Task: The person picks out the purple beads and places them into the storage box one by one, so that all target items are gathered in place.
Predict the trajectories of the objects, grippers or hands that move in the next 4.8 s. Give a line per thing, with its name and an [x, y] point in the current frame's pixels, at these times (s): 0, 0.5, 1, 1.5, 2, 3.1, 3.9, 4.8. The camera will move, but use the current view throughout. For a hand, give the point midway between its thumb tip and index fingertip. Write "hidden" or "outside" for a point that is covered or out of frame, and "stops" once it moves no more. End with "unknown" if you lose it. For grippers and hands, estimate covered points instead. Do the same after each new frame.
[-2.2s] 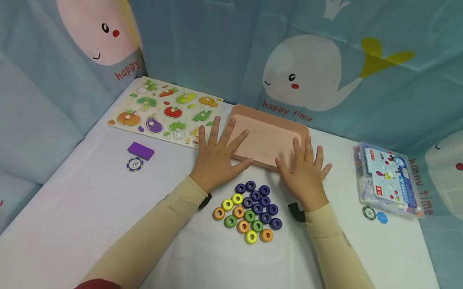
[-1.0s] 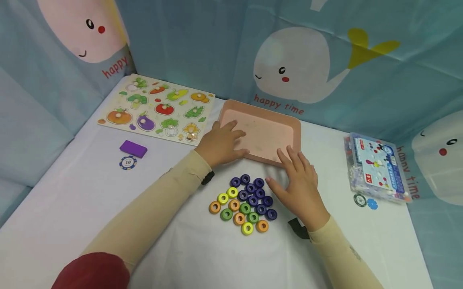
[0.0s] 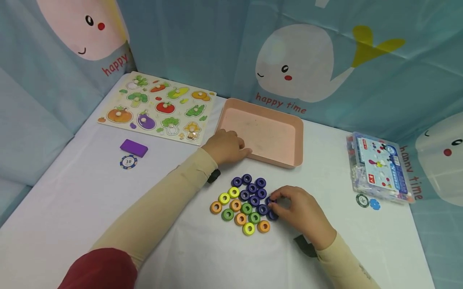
purple ring bead: [269, 201] [273, 199] [272, 125] [260, 120] stops
purple ring bead: [260, 183] [260, 183] [260, 183] [260, 183] [260, 183] [258, 180] [271, 120] [267, 122]
right hand: [266, 206] [269, 201] [269, 126] [257, 120] [263, 139] [257, 186] [268, 123] [265, 124]

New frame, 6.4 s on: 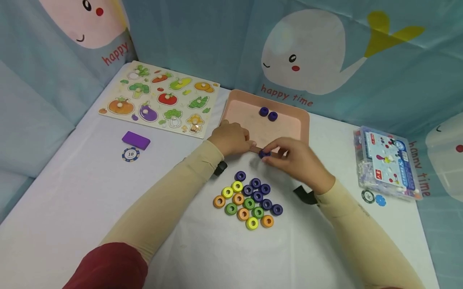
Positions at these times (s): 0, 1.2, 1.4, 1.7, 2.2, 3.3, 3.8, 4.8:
purple ring bead: [264, 153] [281, 118] stops
purple ring bead: [240, 176] [240, 176] [240, 176] [239, 177] [256, 155] [286, 124] [287, 121] [287, 121]
purple ring bead: [277, 210] [277, 210] [277, 210] [277, 210] [277, 210] [277, 210] [277, 210] [290, 171]
right hand: [260, 155] [257, 148] [241, 176] [237, 182] [255, 159] [287, 126] [273, 194] [288, 174]

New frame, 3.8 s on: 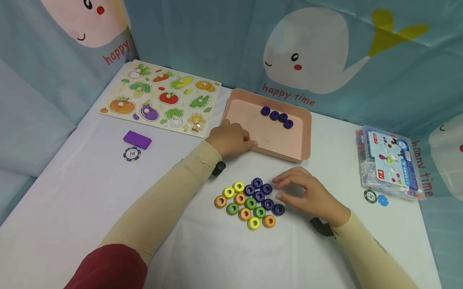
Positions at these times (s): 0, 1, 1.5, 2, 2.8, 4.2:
purple ring bead: [279, 210] [292, 170] [287, 129] [287, 128] [287, 124] [287, 124]
purple ring bead: [267, 189] [267, 189] [267, 189] [267, 189] [267, 188] [291, 131]
right hand: [275, 194] [290, 174] [285, 129] [287, 130] [266, 195] [265, 174]

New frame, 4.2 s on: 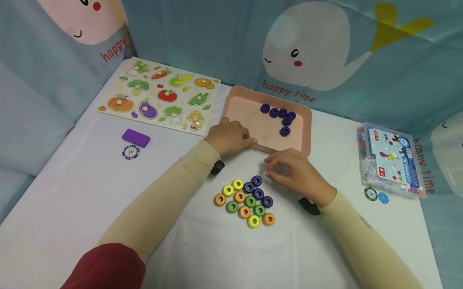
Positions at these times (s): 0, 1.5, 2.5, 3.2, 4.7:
purple ring bead: [257, 181] [278, 135] [277, 127] stops
purple ring bead: [268, 201] [268, 201] [266, 201] [283, 149] [289, 126]
right hand: [264, 173] [276, 137] [266, 204] [280, 156] [253, 200]

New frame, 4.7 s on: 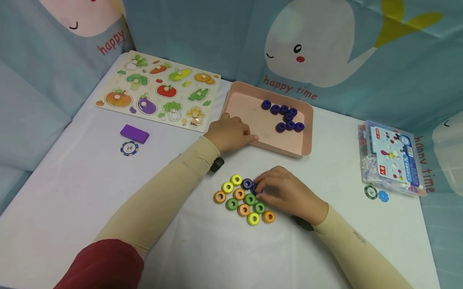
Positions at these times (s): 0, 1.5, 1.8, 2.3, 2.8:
purple ring bead: [255, 189] [283, 130] stops
purple ring bead: [247, 184] [247, 184] [247, 184] [246, 183] [294, 132]
right hand: [254, 198] [282, 132] [267, 158] [245, 192] [289, 137]

